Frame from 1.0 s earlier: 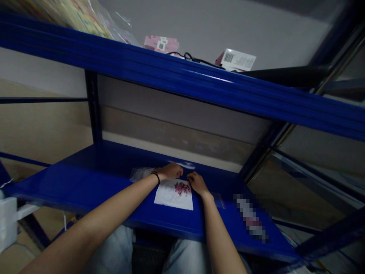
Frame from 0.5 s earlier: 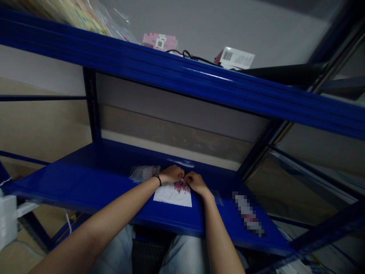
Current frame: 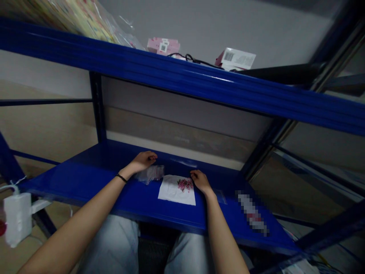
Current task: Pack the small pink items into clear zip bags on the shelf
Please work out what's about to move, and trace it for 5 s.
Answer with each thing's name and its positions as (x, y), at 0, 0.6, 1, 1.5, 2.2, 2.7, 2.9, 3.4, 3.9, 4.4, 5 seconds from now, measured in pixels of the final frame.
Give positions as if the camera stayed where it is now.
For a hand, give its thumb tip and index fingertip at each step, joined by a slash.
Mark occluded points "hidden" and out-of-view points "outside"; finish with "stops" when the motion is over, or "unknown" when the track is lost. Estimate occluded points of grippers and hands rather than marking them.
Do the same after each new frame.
small clear zip bag: (220, 197) (220, 197) (220, 197) (220, 197) (220, 197) (220, 197) (215, 198) (198, 234) (175, 234) (170, 230) (169, 243)
left hand: (154, 160)/(158, 159) (142, 170)/(148, 164) (145, 186)/(151, 169) (145, 189)/(151, 168) (152, 178)/(151, 166) (155, 182)/(153, 172) (157, 201)/(158, 193) (196, 230)/(200, 226) (177, 221)/(177, 228) (175, 226)/(177, 237) (164, 225)/(164, 234)
right hand: (193, 174)/(189, 173) (195, 168)/(193, 164) (188, 166)/(185, 168) (189, 176)/(185, 176) (233, 198)/(228, 191) (225, 197)/(225, 196) (223, 197)/(222, 197) (201, 221)/(199, 221) (177, 224)/(177, 225) (176, 226)/(174, 230) (180, 235)/(175, 231)

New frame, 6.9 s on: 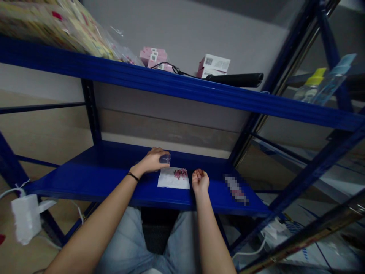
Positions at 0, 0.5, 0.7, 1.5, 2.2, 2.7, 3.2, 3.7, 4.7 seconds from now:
small clear zip bag: (165, 159) (152, 155) (141, 167) (139, 171) (138, 172) (138, 172) (138, 172) (140, 170) (154, 178)
left hand: (169, 165)/(171, 155) (156, 155)/(156, 151) (144, 165)/(145, 162) (143, 170)/(144, 168) (143, 171)/(144, 169) (142, 171)/(144, 169) (143, 171)/(144, 169) (144, 171)/(144, 167) (160, 189)/(162, 173)

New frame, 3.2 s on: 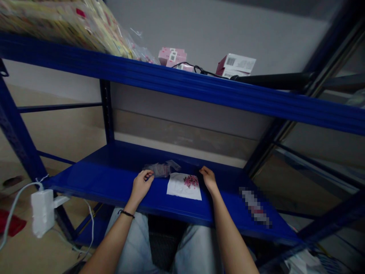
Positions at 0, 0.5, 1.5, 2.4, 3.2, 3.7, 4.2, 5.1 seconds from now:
small clear zip bag: (148, 176) (150, 174) (165, 185) (168, 210) (176, 184) (180, 184) (180, 185) (175, 185)
left hand: (152, 176)/(154, 174) (154, 175)/(154, 172) (171, 199)/(173, 181) (173, 227)/(177, 207) (181, 186)/(182, 176) (185, 186)/(184, 178) (186, 188)/(185, 179) (180, 183)/(181, 177)
right hand: (201, 170)/(203, 174) (211, 183)/(213, 189) (184, 200)/(176, 192) (175, 225)/(165, 215) (197, 186)/(196, 185) (197, 185)/(195, 186) (197, 182)/(195, 184) (196, 184)/(193, 183)

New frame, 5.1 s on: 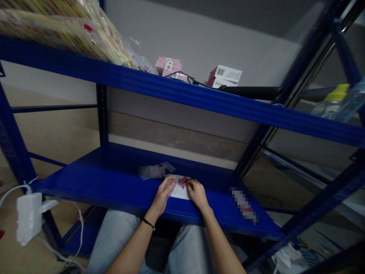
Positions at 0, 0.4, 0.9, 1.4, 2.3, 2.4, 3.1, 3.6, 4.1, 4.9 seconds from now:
left hand: (174, 183)/(175, 178) (174, 183)/(176, 178) (173, 183)/(175, 178) (172, 183)/(175, 180) (164, 177)/(175, 178) (164, 177)/(175, 179) (174, 185)/(181, 184) (161, 178)/(172, 177) (163, 178)/(172, 177) (166, 180)/(174, 179)
right hand: (189, 185)/(186, 184) (188, 184)/(186, 185) (188, 185)/(185, 185) (188, 179)/(186, 179) (192, 185)/(190, 185) (192, 184)/(190, 185) (187, 175)/(185, 176) (195, 175)/(192, 174) (196, 180)/(193, 177) (188, 177)/(185, 179)

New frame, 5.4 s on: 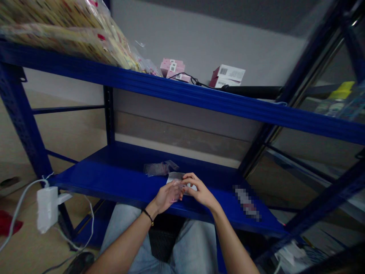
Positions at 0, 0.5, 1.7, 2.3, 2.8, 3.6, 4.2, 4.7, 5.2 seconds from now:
small clear zip bag: (175, 192) (168, 213) (199, 207) (214, 194) stops
small clear zip bag: hidden hidden (156, 170) (164, 166) (173, 181) (172, 186) (170, 185) stops
left hand: (176, 180)/(185, 185) (169, 205)/(170, 213) (163, 179)/(163, 176) (169, 173)/(168, 163) (179, 180)/(180, 173) (178, 186)/(181, 179) (174, 181)/(177, 177) stops
right hand: (185, 186)/(182, 185) (176, 205)/(176, 205) (201, 199)/(205, 203) (209, 177)/(206, 173) (197, 177)/(194, 176) (186, 173)/(184, 175) (187, 184)/(185, 182) (185, 182)/(183, 182) (185, 179)/(184, 181)

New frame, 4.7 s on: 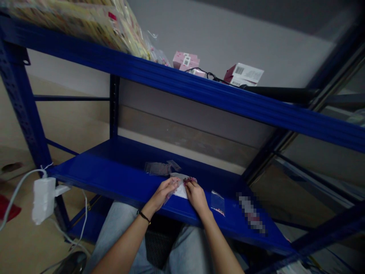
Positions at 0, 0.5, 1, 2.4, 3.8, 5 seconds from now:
small clear zip bag: (171, 188) (171, 189) (173, 187) (169, 187) (171, 188) (167, 221)
left hand: (177, 184)/(181, 181) (177, 184)/(180, 180) (178, 186)/(182, 183) (167, 176)/(176, 176) (169, 177)/(180, 181) (170, 204)/(167, 214)
right hand: (187, 186)/(184, 185) (187, 183)/(186, 184) (187, 176)/(183, 177) (191, 184)/(188, 184) (188, 186)/(186, 187) (177, 210)/(176, 209)

